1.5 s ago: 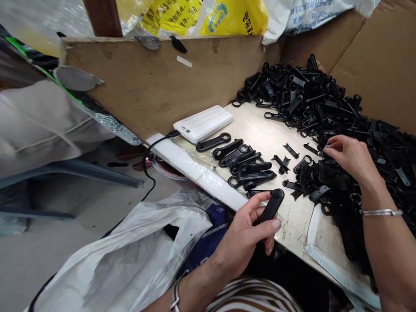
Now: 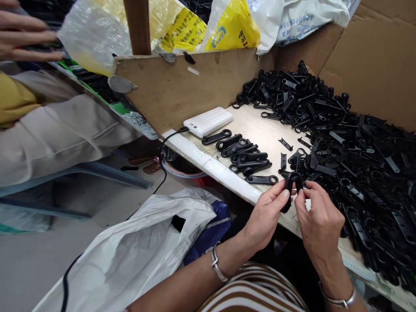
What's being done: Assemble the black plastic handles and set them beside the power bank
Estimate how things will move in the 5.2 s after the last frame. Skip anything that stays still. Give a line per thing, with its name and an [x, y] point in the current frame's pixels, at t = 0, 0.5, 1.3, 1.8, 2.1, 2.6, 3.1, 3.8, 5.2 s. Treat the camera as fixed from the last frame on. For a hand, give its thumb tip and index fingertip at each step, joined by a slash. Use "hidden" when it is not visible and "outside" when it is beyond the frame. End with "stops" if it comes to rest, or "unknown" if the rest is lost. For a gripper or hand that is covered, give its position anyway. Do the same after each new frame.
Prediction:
black plastic handle: [287, 192] [291, 194] [302, 195] [311, 209] [308, 209] [310, 193] [325, 208] [321, 214] hidden
black plastic cover plate: [298, 184] [294, 188] [304, 194] hidden hidden hidden hidden hidden hidden
left hand: [295, 190]/[301, 182] [299, 192]/[305, 184] [307, 208]/[313, 196] [315, 218]/[322, 203] [311, 216]/[321, 204] [316, 207]/[305, 180] [321, 220]/[326, 217] [315, 225]/[325, 224] [342, 221]/[342, 224]
right hand: [302, 194]/[298, 195] [300, 202]/[297, 194] [311, 208]/[307, 199] [318, 206]/[311, 196] [316, 203]/[310, 199] [324, 203]/[319, 197] [325, 214]/[333, 199] [314, 214]/[316, 207] [383, 264]/[388, 241]

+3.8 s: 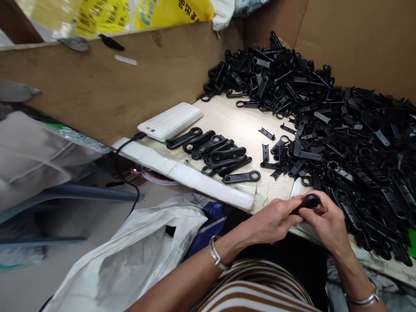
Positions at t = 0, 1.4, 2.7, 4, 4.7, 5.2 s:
black plastic handle: hidden hidden [307, 182] [317, 210] [309, 206] [302, 207]
black plastic cover plate: hidden [376, 241] [309, 184] hidden hidden hidden
left hand: [299, 217]/[311, 214] [331, 206]/[331, 209] [314, 179]/[317, 175] [314, 220]/[323, 211] [311, 215]/[318, 214] [302, 220]/[310, 209]
right hand: [298, 205]/[301, 197] [372, 245]/[377, 220] [314, 189]/[314, 191] [321, 204]/[316, 196] [315, 200]/[311, 194] [312, 204]/[304, 194]

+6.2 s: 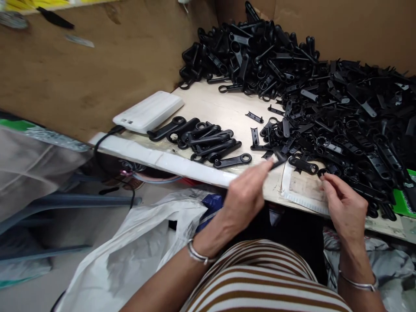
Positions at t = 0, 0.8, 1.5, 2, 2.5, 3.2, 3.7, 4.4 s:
black plastic handle: [276, 161] [203, 131] stops
black plastic handle: [303, 165] [301, 176] [281, 176] [289, 176] [293, 173] [295, 182] [293, 183] [289, 164]
black plastic cover plate: hidden hidden [312, 164] [290, 171] [294, 172] hidden hidden hidden
left hand: [261, 176]/[274, 160] [289, 179]/[292, 162] [282, 170]/[290, 171] [290, 176]/[297, 168] [290, 185]/[301, 169] [295, 188]/[303, 181] [297, 191]/[306, 183] [302, 174]/[299, 166]
right hand: [323, 182]/[321, 174] [302, 183]/[297, 173] [309, 168]/[313, 160] [291, 177]/[295, 176] [295, 177]/[297, 169] [297, 178]/[292, 173] [297, 180]/[293, 177] [302, 176]/[294, 171]

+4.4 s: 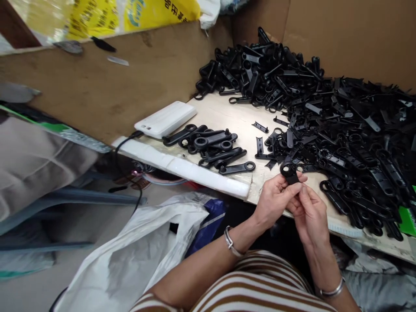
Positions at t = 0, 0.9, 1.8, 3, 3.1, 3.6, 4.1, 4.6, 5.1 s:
black plastic handle: [291, 175] [309, 198] [308, 194] [248, 137] stops
black plastic cover plate: hidden hidden hidden hidden hidden [325, 193] [309, 189] [312, 182] [312, 184]
left hand: [302, 186]/[301, 178] [301, 208]/[312, 204] [301, 204]/[310, 194] [306, 154]/[304, 158] [322, 158]/[317, 162] [322, 171]/[324, 173] [312, 190]/[320, 182] stops
right hand: [302, 187]/[295, 182] [299, 200]/[300, 192] [302, 195]/[305, 189] [287, 180]/[283, 179] [294, 184]/[285, 183] [325, 195]/[321, 192] [312, 187]/[304, 181] [315, 181]/[321, 175] [315, 180]/[316, 176]

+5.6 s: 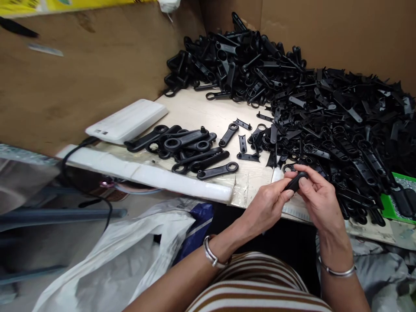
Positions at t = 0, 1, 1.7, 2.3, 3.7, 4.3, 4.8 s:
black plastic handle: [294, 182] [283, 173] [297, 186] [296, 187] hidden [182, 139] [182, 139]
black plastic ring-ended piece: hidden hidden hidden hidden [244, 131] [257, 132] [256, 128]
left hand: [293, 191]/[301, 183] [288, 183]/[293, 179] [292, 196]/[301, 196] [289, 196]/[296, 195] [205, 123]/[214, 124] [253, 138]/[251, 135] [246, 133]/[248, 131]
right hand: [299, 179]/[294, 167] [292, 184]/[297, 175] [285, 190]/[292, 186] [287, 190]/[291, 183] [273, 168]/[269, 171] [289, 182]/[278, 182] [288, 186]/[279, 184]

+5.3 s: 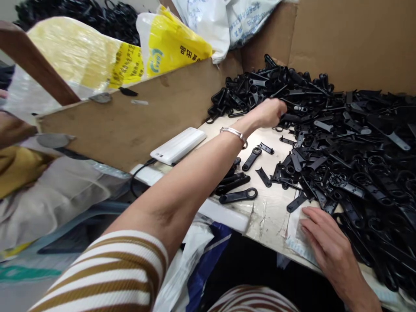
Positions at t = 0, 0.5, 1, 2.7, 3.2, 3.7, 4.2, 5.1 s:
black plastic cover plate: [263, 177] [263, 177] [263, 177] hidden [358, 274] [404, 290] [350, 257] [342, 238]
left hand: [274, 123]/[285, 119] [275, 162]/[278, 166] [262, 166]/[267, 171] unknown
right hand: [308, 231]/[298, 225] [308, 239]/[299, 236] [309, 246]/[300, 243] [327, 276]/[318, 262] [363, 281]/[365, 272] [409, 300]/[412, 290] [357, 267]/[358, 252] [345, 247]/[345, 222]

